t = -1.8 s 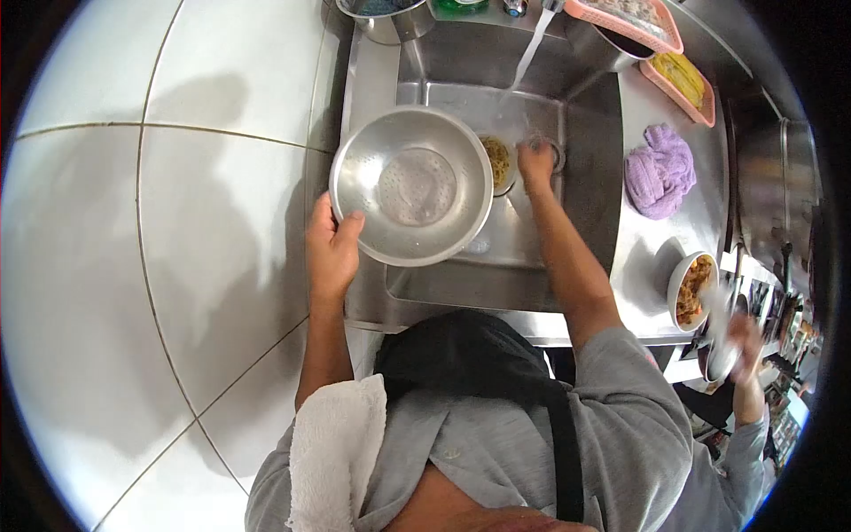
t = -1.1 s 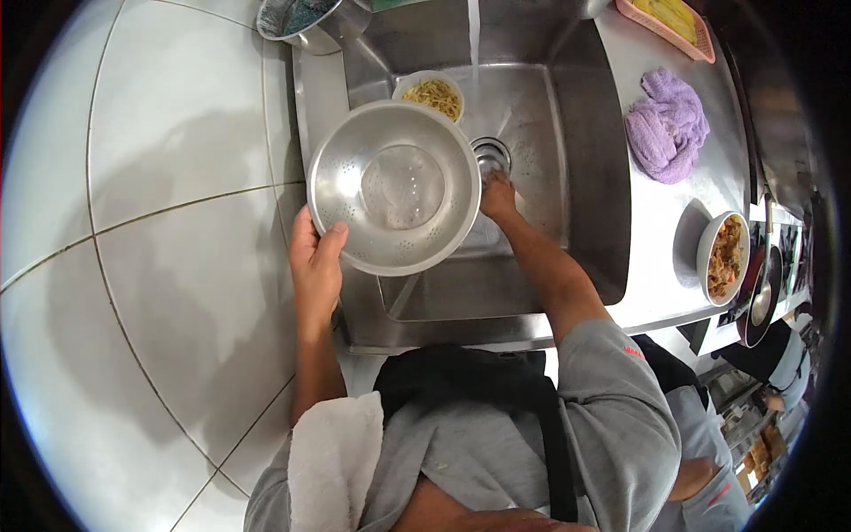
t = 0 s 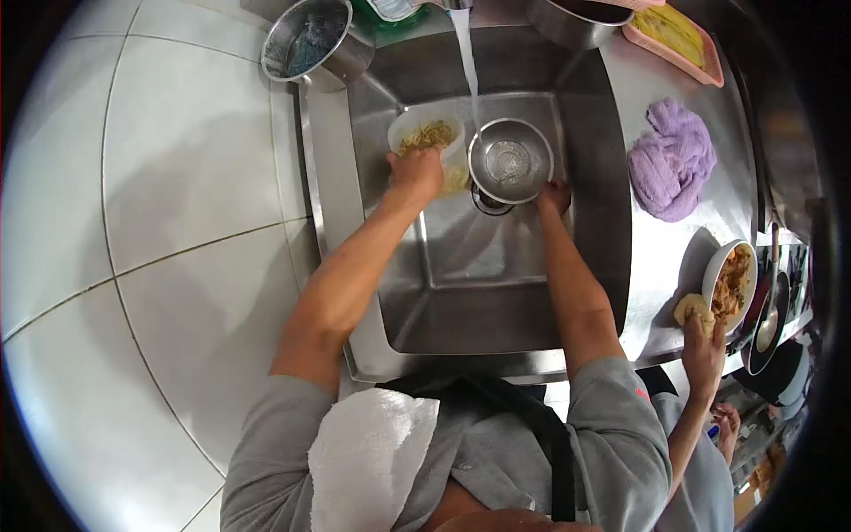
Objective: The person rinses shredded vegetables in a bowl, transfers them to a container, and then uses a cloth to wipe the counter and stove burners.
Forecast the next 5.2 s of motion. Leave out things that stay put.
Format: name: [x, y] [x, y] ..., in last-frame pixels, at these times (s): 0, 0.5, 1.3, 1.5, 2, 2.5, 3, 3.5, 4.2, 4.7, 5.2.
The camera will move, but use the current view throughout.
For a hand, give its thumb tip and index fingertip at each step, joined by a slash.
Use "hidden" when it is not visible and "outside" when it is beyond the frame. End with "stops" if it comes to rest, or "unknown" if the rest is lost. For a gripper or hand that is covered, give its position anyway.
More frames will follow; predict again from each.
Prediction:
round steel colander: [511, 161] [498, 194] stops
translucent plastic tub: [429, 145] [522, 200] [515, 160] [514, 166] [491, 168] [470, 154] [468, 145] [494, 148] [485, 135] [506, 135] [487, 109]
shredded yellow vegetables: [429, 140] [523, 225] [515, 167] [513, 173] [507, 182] [501, 191] stops
left hand: [438, 166]/[435, 160] [499, 165]/[497, 162] [504, 119]/[501, 138] [508, 121]/[503, 140] [468, 101]/[469, 130] [447, 123]/[451, 111] [489, 106]/[485, 106] [495, 140]/[498, 131] [522, 129]/[525, 123] [521, 123]/[523, 121] [475, 65]/[476, 62]
right hand: [544, 182]/[546, 181] [563, 171]/[521, 179] [545, 157]/[507, 173] [550, 158]/[509, 173] [494, 201]/[529, 160] [505, 141]/[508, 121] [510, 147]/[508, 138] [536, 139]/[530, 118] [532, 126]/[532, 105] [543, 129]/[544, 112] [522, 103]/[522, 95]

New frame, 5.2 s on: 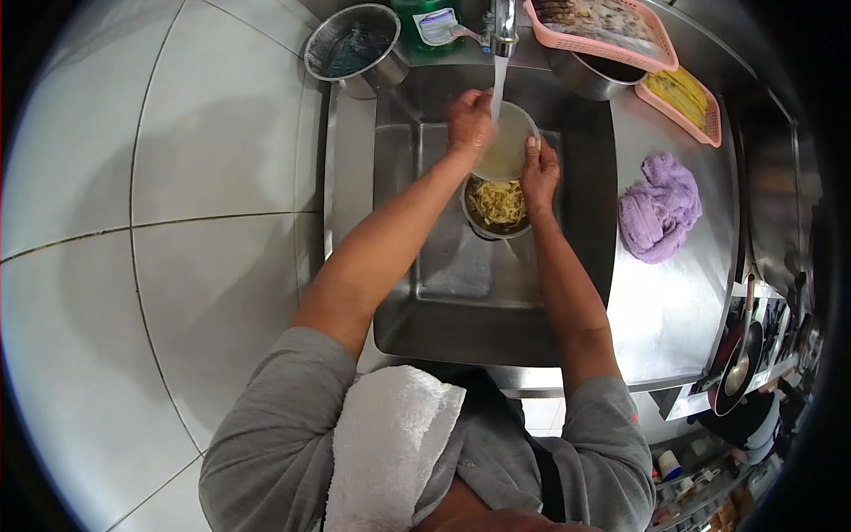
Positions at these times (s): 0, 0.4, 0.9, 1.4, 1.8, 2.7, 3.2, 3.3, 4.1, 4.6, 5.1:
round steel colander: [497, 205] [497, 205] [497, 205] [502, 165] [508, 160] [514, 157] [498, 167] stops
translucent plastic tub: [501, 141] [496, 144] [499, 180] [455, 213] [460, 190] [483, 165] [492, 161] [487, 167] [471, 156] [481, 164] [516, 144]
shredded yellow vegetables: [497, 202] [497, 202] [497, 202] [502, 163] [513, 153] [525, 146] [525, 174] [525, 182] stops
left hand: [498, 100]/[499, 97] [510, 178]/[507, 172] [488, 195]/[486, 188] [484, 216]/[467, 206] [502, 188]/[486, 175] [468, 199]/[467, 195] [471, 197]/[474, 192] [472, 203]/[475, 200] [446, 190]/[451, 186] [462, 162]/[468, 159] [507, 181]/[504, 178]
right hand: [532, 141]/[533, 133] [538, 139]/[540, 130] [566, 165]/[560, 164] [519, 195]/[531, 184] [490, 189]/[490, 158] [502, 168]/[506, 161] [517, 158]/[523, 153] [511, 161]/[517, 156] [503, 145]/[504, 131] [506, 149]/[506, 137] [548, 142]/[547, 148]

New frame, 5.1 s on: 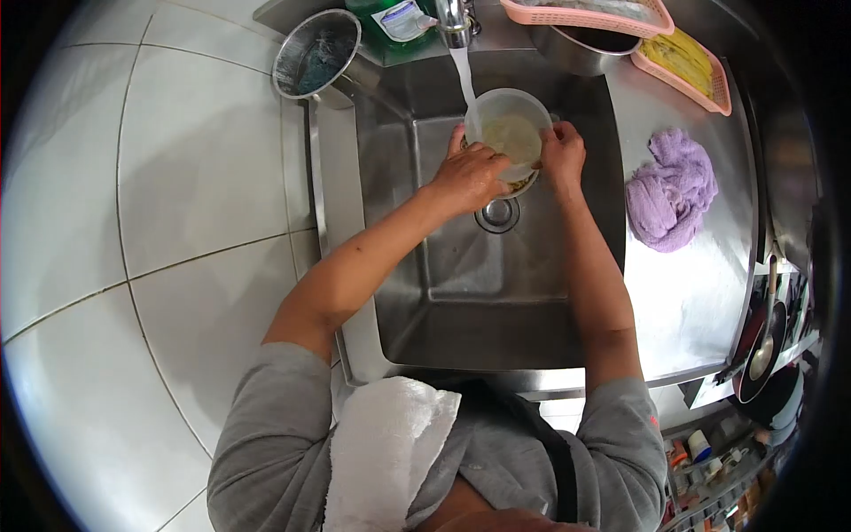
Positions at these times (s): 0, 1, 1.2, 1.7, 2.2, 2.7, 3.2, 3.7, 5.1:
translucent plastic tub: [508, 134] [484, 269] [529, 253] [549, 278] stops
shredded yellow vegetables: [519, 184] [519, 184] [519, 184] [526, 165] [524, 162] [525, 169] [518, 164] [516, 156] [520, 170]
left hand: [501, 177]/[498, 173] [494, 237]/[487, 240] [515, 299]/[516, 294] [526, 144]/[519, 113] [503, 165]/[510, 137] [514, 161]/[518, 146] [493, 159]/[509, 143] [486, 176]/[506, 156] [498, 172]/[510, 158]
right hand: [541, 128]/[543, 134] [496, 158]/[498, 144] [628, 138]/[622, 129] [687, 157]/[672, 144] [681, 153]/[669, 144] stops

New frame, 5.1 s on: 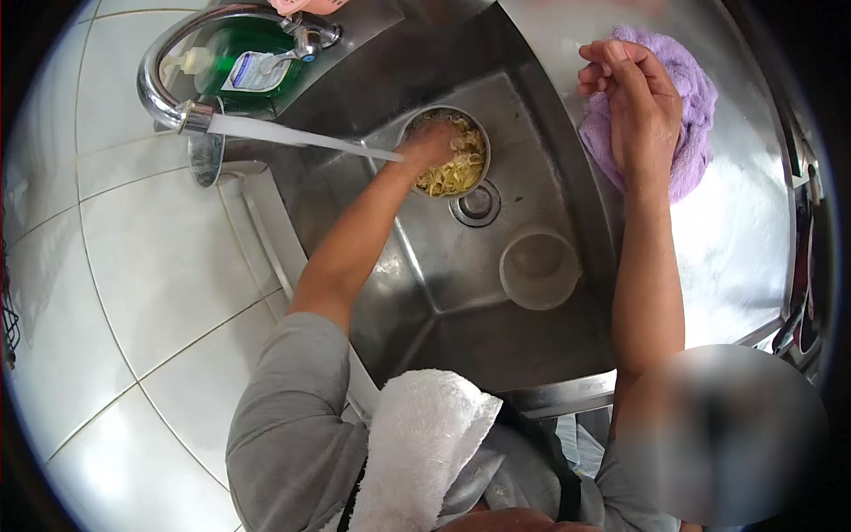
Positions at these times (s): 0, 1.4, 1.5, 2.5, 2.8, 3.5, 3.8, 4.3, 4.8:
round steel colander: [445, 152] [445, 152] [445, 152] [445, 152] [445, 152] [441, 156] [441, 157] [440, 156] [438, 169]
shredded yellow vegetables: [451, 161] [436, 141] [435, 142] [443, 156] [445, 153] [445, 156] [443, 157] [442, 157] [435, 166]
left hand: [455, 162]/[464, 141] [470, 161]/[478, 134] [464, 154]/[471, 130] [435, 178]/[436, 135] [447, 162]/[440, 130] [424, 157]/[429, 147] [427, 156]/[428, 150] [412, 143]/[407, 136] [495, 282]/[495, 270]
right hand: [616, 50]/[599, 48] [617, 53]/[598, 48] [618, 51]/[599, 47] [612, 50]/[594, 47] [602, 50]/[587, 50] [612, 50]/[594, 47] [615, 51]/[595, 51] [610, 49]/[594, 53] [671, 53]/[659, 31]

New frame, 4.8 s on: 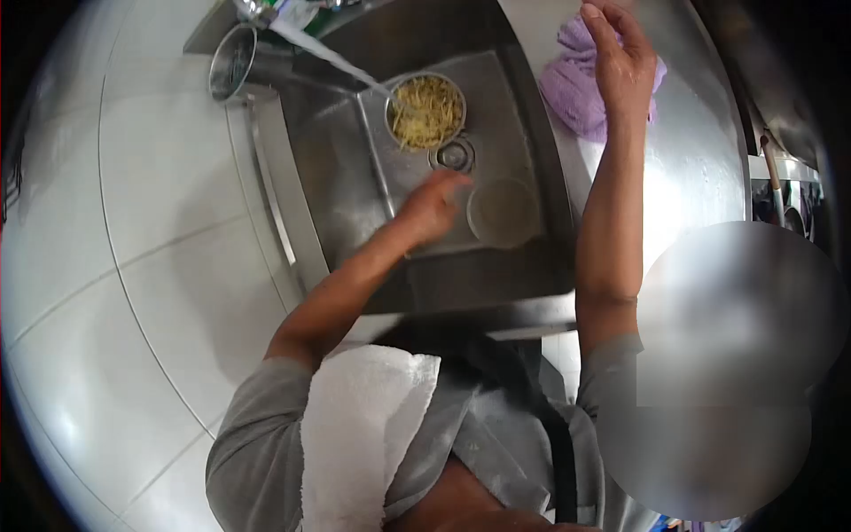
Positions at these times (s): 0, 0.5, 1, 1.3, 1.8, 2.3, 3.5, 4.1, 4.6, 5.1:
translucent plastic tub: [503, 213] [379, 84] [379, 112] [372, 136] [311, 132] [342, 93] [378, 126] [480, 127] [545, 38] [598, 47]
purple cloth: [577, 96] [615, 162] [598, 252] [572, 271] [394, 333] [394, 333] [394, 333] [605, 231] [614, 210] [615, 212]
purple cloth: [585, 44] [654, 110] [641, 189] [632, 190] [597, 179] [597, 179] hidden [647, 171] [658, 163] [657, 164]
left hand: [462, 206]/[462, 196] [395, 111]/[388, 113] [369, 147]/[368, 143] [361, 168]/[361, 161] [321, 165]/[323, 163] [345, 145]/[337, 143] [355, 111]/[358, 114] [402, 131]/[427, 133] [470, 64]/[494, 77] [613, 110]/[599, 91]
right hand: [593, 12]/[592, 3] [607, 126]/[622, 106] [615, 206]/[630, 191] [604, 192]/[624, 174] [310, 153]/[324, 102] [375, 101]/[390, 87] [323, 83]/[325, 67] [635, 206]/[673, 196] [642, 188]/[680, 181] [642, 182]/[679, 175]

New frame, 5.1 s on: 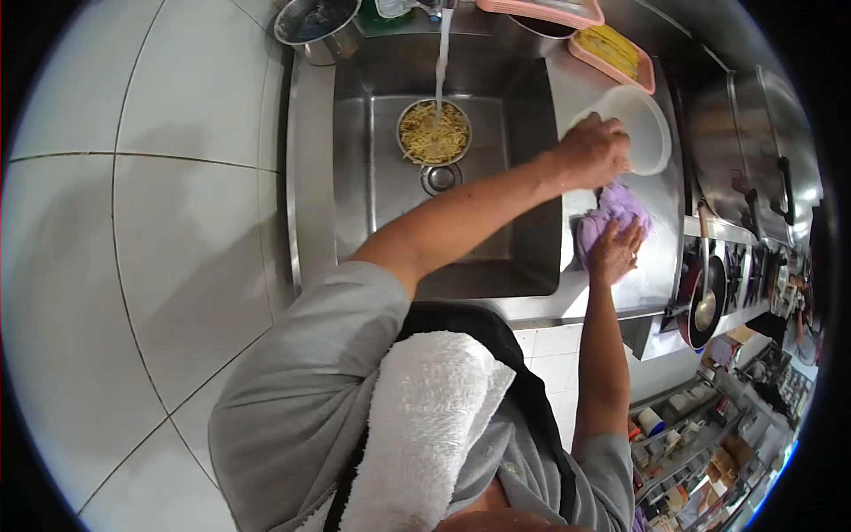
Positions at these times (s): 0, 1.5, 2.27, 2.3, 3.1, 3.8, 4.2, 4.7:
round steel colander: [433, 132] [446, 166] [469, 220] [471, 219] [542, 169] [662, 128] stops
translucent plastic tub: [625, 132] [628, 151] stops
shredded yellow vegetables: [433, 132] [446, 166] [463, 228] [465, 226] [542, 173] [663, 128] stops
purple cloth: [596, 237] [599, 240] [602, 251] [602, 251] [602, 251] [602, 251] [601, 237] [567, 209]
purple cloth: [624, 211] [627, 219] [632, 228] [632, 228] [632, 228] [632, 228] [632, 222] [629, 214]
left hand: [626, 169]/[620, 157] [414, 179]/[412, 165] [518, 227]/[517, 205] [520, 231]/[520, 209] [478, 148]/[476, 146] [635, 98]/[618, 106] [515, 219]/[522, 207] [557, 202]/[559, 194]
right hand: [615, 220]/[639, 220] [595, 223]/[618, 212] [491, 265]/[491, 236] [492, 264]/[491, 236] [628, 233]/[590, 201] [614, 250]/[640, 237] [591, 248]/[618, 230] [622, 223]/[642, 211]

